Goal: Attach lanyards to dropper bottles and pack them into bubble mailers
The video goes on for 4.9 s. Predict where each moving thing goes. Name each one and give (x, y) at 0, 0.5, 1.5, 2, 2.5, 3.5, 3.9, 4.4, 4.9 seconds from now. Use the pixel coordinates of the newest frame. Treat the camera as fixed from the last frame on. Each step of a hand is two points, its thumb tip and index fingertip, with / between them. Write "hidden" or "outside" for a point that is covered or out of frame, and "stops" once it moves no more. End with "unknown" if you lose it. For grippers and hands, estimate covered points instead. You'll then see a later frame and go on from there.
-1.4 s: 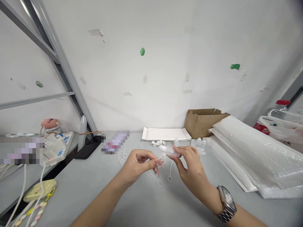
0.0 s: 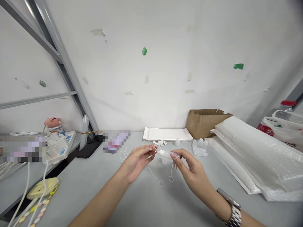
translucent dropper bottle with lanyard: (166, 154) (167, 155) (169, 162) (169, 160) (170, 160) (170, 155) (169, 154) (169, 156) (168, 153)
left hand: (153, 146)/(155, 149) (153, 148)/(157, 149) (155, 153)/(154, 160) (155, 152)/(155, 159) (154, 151)/(157, 157) (152, 143)/(158, 151) (155, 149)/(158, 158) (157, 151)/(160, 160) (150, 144)/(156, 153)
right hand: (173, 156)/(170, 158) (173, 157)/(170, 158) (176, 165)/(170, 161) (176, 164)/(171, 160) (175, 163)/(171, 160) (176, 158)/(172, 159) (175, 157)/(171, 158) (174, 157)/(171, 160) (174, 153)/(173, 165)

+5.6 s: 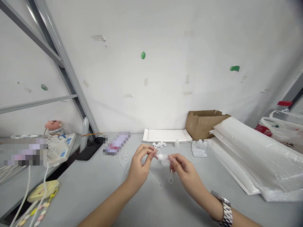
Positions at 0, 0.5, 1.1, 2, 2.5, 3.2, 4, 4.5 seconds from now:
translucent dropper bottle with lanyard: (165, 158) (167, 155) (171, 152) stops
translucent dropper bottle: (177, 144) (177, 144) (177, 144) (179, 142) (185, 137) (163, 158) stops
thin white lanyard with ring: hidden hidden hidden hidden (138, 150) (157, 147) (165, 146) (166, 147)
left hand: (154, 151)/(157, 158) (152, 147)/(155, 146) (147, 144)/(143, 134) (141, 151)/(143, 152) (145, 142)/(142, 145) (155, 149)/(153, 149) (157, 150)/(162, 152) (159, 152)/(162, 149)
right hand: (170, 156)/(169, 166) (169, 158)/(167, 157) (169, 154)/(172, 156) (176, 144)/(177, 143) (181, 141)/(183, 140) (163, 163)/(162, 158) (166, 163)/(162, 154) (165, 165)/(163, 156)

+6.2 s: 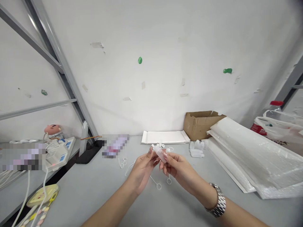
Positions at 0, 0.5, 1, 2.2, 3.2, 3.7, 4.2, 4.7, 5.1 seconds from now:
translucent dropper bottle: (160, 154) (163, 159) (163, 153) (177, 141) (166, 153) (165, 156) (162, 155) stops
thin white lanyard with ring: (157, 149) (158, 154) (157, 146) hidden (167, 141) (164, 148) (161, 142) (152, 163) (165, 141)
left hand: (153, 148)/(165, 153) (156, 154)/(159, 149) (153, 149)/(167, 155) (156, 149)/(155, 148) (152, 144)/(155, 142) (158, 148)/(159, 147) (158, 148)/(159, 146) (156, 148)/(157, 146) (155, 147)/(156, 146)
right hand: (164, 153)/(162, 164) (164, 167)/(162, 159) (167, 151)/(161, 163) (181, 139)/(174, 147) (166, 156)/(166, 159) (164, 160)/(166, 161) (165, 153)/(164, 159) (164, 154)/(162, 161) (164, 154)/(161, 165)

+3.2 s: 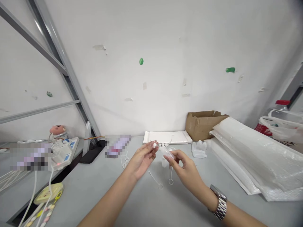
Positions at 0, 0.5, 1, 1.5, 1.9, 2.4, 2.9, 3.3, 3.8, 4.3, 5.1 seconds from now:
translucent dropper bottle: (168, 153) (166, 157) (164, 155) (164, 156) (163, 155) (162, 157) (163, 158) (170, 144) (166, 152) stops
thin white lanyard with ring: (169, 141) (166, 149) (163, 142) (154, 163) (167, 142) (158, 153) (152, 163) (163, 143) (155, 146) (155, 148) (156, 148)
small white bottle cap: (155, 145) (159, 149) (160, 149) (159, 149) (159, 148) (159, 150) (160, 150) (167, 139) (160, 148) stops
left hand: (154, 144)/(157, 143) (160, 149)/(161, 148) (159, 149)/(161, 147) (158, 148)/(159, 146) (157, 148)/(158, 146) (158, 148)/(159, 148) (157, 148)/(160, 147) (151, 143)/(157, 142) (150, 144)/(152, 143) (152, 146)/(154, 146) (153, 147)/(155, 146)
right hand: (167, 156)/(168, 159) (166, 161)/(168, 161) (166, 153)/(166, 159) (166, 154)/(164, 161) (166, 154)/(163, 165) (165, 157)/(163, 164) (167, 156)/(164, 166) (174, 147)/(172, 151) (167, 156)/(168, 157) stops

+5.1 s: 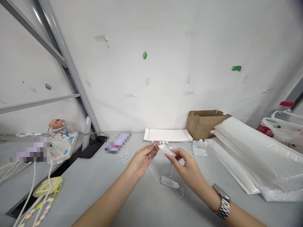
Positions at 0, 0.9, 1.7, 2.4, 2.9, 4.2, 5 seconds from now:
translucent dropper bottle with lanyard: (171, 151) (171, 151) (171, 151) (171, 151) (171, 151) (171, 151) (174, 145)
translucent dropper bottle with lanyard: (169, 182) (169, 182) (169, 182) (166, 182) hidden (164, 161) (164, 161)
translucent dropper bottle: (168, 151) (167, 152) (167, 154) (156, 150) (158, 152) stops
left hand: (154, 144)/(156, 144) (154, 144)/(156, 144) (158, 147)/(159, 147) (161, 151)/(161, 146) (153, 142)/(153, 139) (142, 143)/(145, 140) (130, 167)/(128, 158)
right hand: (168, 155)/(168, 155) (168, 155)/(167, 157) (168, 156)/(168, 160) (168, 185)/(169, 178) (177, 153)/(179, 154) (206, 155)/(200, 156) (175, 147)/(175, 147)

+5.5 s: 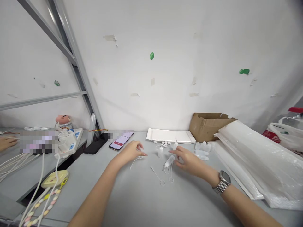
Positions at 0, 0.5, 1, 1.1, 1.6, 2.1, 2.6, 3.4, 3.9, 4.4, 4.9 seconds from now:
translucent dropper bottle with lanyard: (169, 162) (187, 145) (185, 147) stops
translucent dropper bottle: hidden hidden hidden (200, 152) (187, 152) (173, 153) (172, 156) (170, 160) (171, 157) (170, 157) (168, 157)
thin white lanyard with ring: (135, 161) (135, 161) (134, 161) (135, 161) (156, 151) (166, 158) (165, 152) stops
left hand: (147, 155)/(143, 150) (139, 151)/(136, 150) (142, 157)/(138, 156) (142, 157)/(139, 156) (158, 149)/(156, 150) (164, 149)/(166, 152) (163, 149)/(166, 149) (166, 151)/(172, 151) (167, 148)/(174, 153) (167, 149)/(173, 151) (165, 149)/(170, 149)
right hand: (178, 159)/(170, 154) (184, 148)/(185, 150) (196, 151)/(196, 149) (202, 155)/(199, 153) (188, 152)/(188, 151) (176, 155)/(175, 153) (173, 161)/(173, 158) (172, 166)/(168, 161) (172, 156)/(175, 166) (173, 157)/(173, 165) (169, 159)/(165, 164)

